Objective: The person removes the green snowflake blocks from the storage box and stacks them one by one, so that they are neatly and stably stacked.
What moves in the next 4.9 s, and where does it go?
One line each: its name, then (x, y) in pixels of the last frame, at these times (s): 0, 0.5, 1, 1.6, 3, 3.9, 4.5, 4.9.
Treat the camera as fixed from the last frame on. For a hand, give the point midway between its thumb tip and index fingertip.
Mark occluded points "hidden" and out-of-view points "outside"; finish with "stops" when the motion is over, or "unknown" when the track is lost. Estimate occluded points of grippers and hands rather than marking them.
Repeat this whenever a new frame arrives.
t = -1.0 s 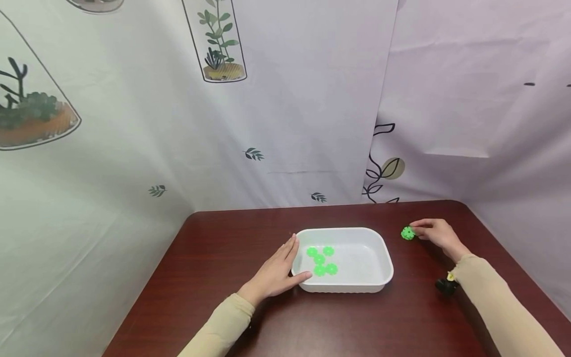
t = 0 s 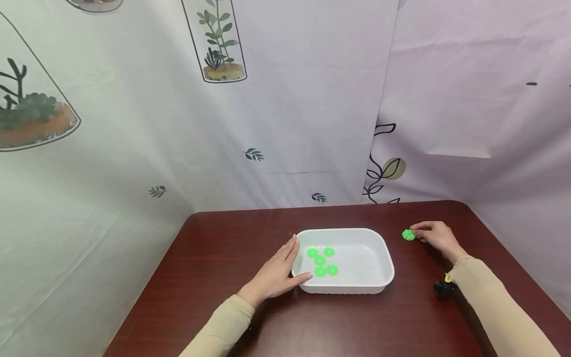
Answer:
green snowflake block: (333, 270) (333, 270) (333, 270) (333, 270) (333, 270) (338, 271) (343, 263) (362, 228)
right hand: (412, 233) (411, 233) (412, 232) (390, 220) (328, 281) (334, 278) (341, 261) (362, 229)

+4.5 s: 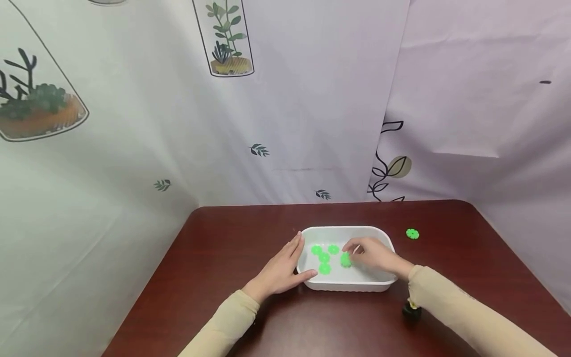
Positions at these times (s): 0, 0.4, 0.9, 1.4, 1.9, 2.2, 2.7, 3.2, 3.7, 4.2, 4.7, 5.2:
green snowflake block: (346, 260) (366, 226) (395, 212) (410, 221) (413, 230) stops
right hand: (345, 258) (367, 227) (397, 211) (413, 218) (417, 228) (416, 230) (417, 229) (416, 231) (414, 230) (410, 236) stops

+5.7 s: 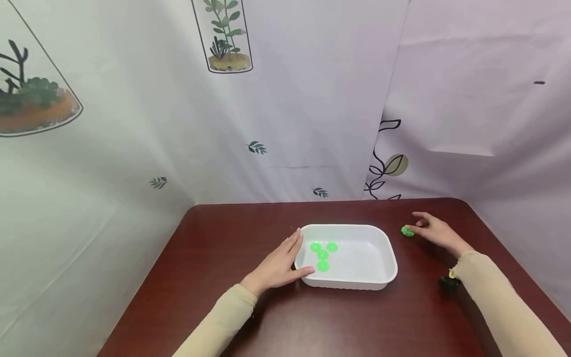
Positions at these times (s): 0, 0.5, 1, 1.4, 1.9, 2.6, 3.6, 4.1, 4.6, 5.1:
green snowflake block: (332, 247) (332, 247) (332, 247) (332, 247) (333, 249) (337, 253) (343, 252) (340, 236) (330, 221) (349, 192)
right hand: (409, 223) (372, 206) (340, 236) (335, 248) (332, 255) (336, 258) (340, 251) (335, 236) (326, 221) (349, 190)

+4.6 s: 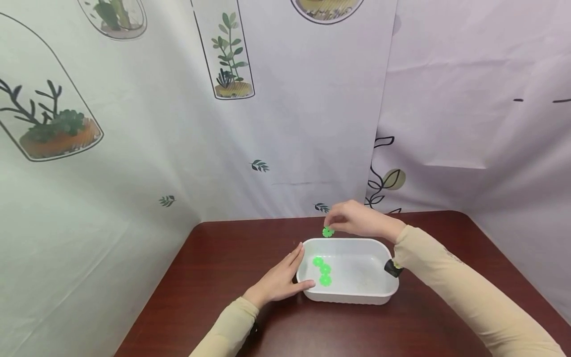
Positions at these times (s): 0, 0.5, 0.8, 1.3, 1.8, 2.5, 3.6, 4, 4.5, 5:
green snowflake block: (328, 231) (346, 203) (370, 185) (395, 182) (411, 198) (409, 229) (409, 239) stops
right hand: (324, 231) (344, 201) (372, 181) (401, 178) (416, 197) (414, 227) (412, 238) stops

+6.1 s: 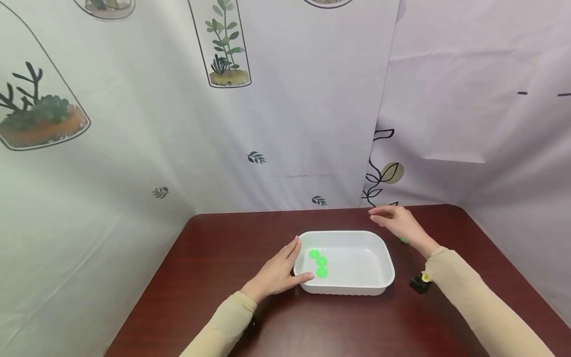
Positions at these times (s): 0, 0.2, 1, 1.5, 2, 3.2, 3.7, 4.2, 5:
green snowflake block: (321, 273) (321, 273) (321, 273) (322, 271) (322, 272) (340, 264) (342, 264) (345, 252) (368, 202)
right hand: (369, 217) (354, 224) (321, 261) (315, 278) (315, 281) (339, 270) (341, 270) (344, 255) (369, 205)

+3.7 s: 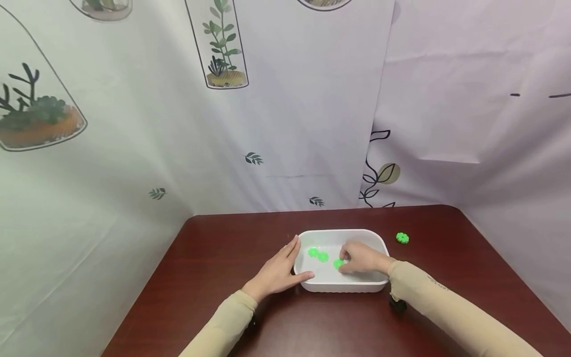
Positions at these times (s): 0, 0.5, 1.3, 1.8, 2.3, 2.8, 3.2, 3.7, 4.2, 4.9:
green snowflake block: (339, 264) (343, 252) (365, 202) (399, 213) (404, 229) (403, 235) stops
right hand: (339, 270) (342, 255) (366, 205) (399, 218) (404, 233) (404, 239) (403, 240) (404, 241) (404, 240) (387, 215)

